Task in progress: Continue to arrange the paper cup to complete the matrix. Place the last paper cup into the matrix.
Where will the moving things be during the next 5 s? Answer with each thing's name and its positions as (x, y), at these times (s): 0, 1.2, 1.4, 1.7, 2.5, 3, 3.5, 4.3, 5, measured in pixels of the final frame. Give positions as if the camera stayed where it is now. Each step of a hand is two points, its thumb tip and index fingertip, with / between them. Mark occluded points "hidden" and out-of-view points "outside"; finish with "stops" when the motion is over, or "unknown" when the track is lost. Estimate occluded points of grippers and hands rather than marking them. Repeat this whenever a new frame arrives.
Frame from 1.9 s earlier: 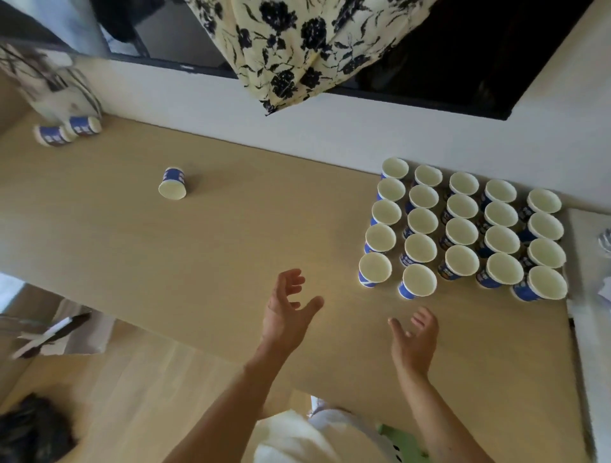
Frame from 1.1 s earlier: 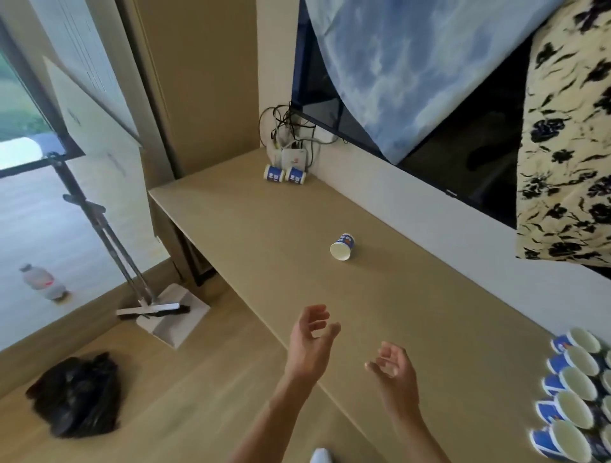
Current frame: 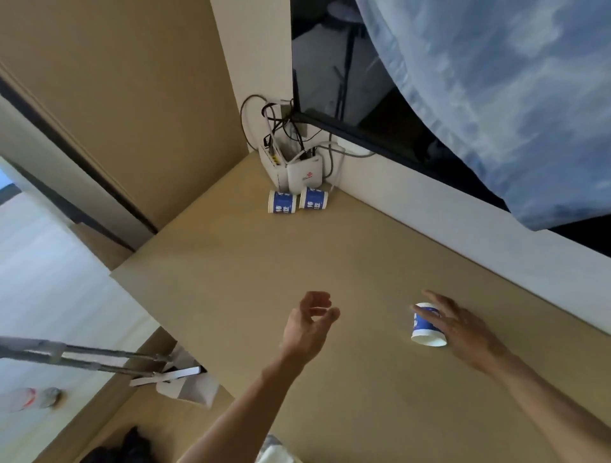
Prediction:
blue and white paper cup: (429, 325) (390, 335) (404, 344) (446, 404) outside outside outside outside outside
blue and white paper cup: (314, 199) (350, 215) (368, 229) (405, 300) outside outside outside outside outside
left hand: (336, 309)/(332, 298) (343, 220)/(358, 202) (378, 239)/(376, 207) (402, 311)/(393, 293) outside outside outside outside outside
right hand: (451, 337)/(415, 301) (375, 342)/(389, 316) (385, 348)/(406, 327) (425, 404)/(451, 398) outside outside outside outside outside

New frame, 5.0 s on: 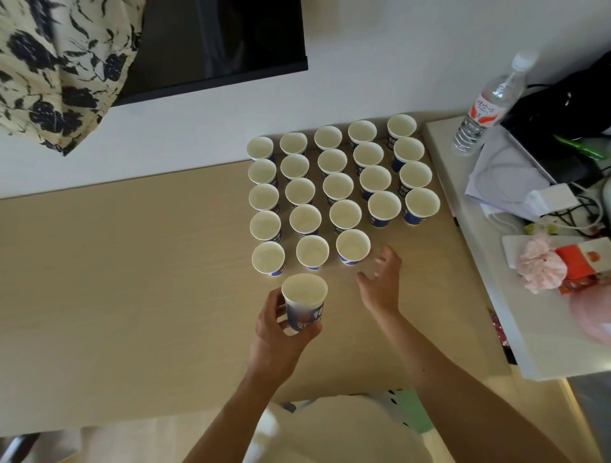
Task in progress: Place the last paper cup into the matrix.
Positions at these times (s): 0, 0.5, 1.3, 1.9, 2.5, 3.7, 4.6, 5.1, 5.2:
blue and white paper cup: (304, 301) (382, 277) (393, 241) stops
left hand: (319, 326)/(298, 292) (385, 304)/(369, 264) (347, 314)/(328, 285) (308, 310)/(291, 290) (64, 402)/(40, 390) outside outside outside outside
right hand: (358, 274)/(379, 248) (369, 292)/(376, 264) (376, 257)/(397, 239) (387, 295)/(412, 274) (135, 343)/(144, 310) outside outside outside outside

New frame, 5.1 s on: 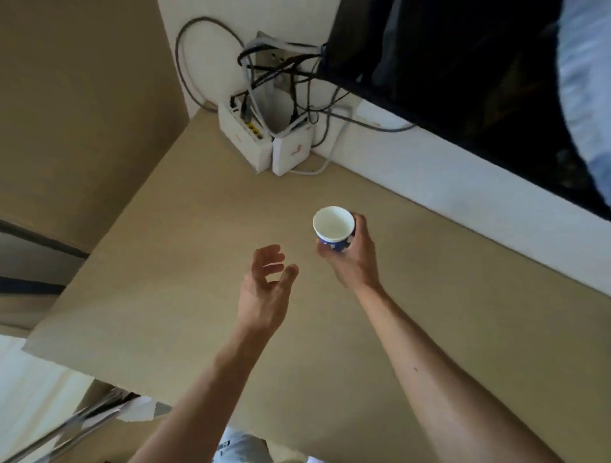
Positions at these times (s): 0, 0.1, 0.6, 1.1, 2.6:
blue and white paper cup: (334, 229) (381, 259) outside outside outside
left hand: (293, 265)/(282, 249) (336, 272)/(324, 253) outside outside outside
right hand: (316, 245)/(338, 219) (358, 271)/(386, 251) outside outside outside

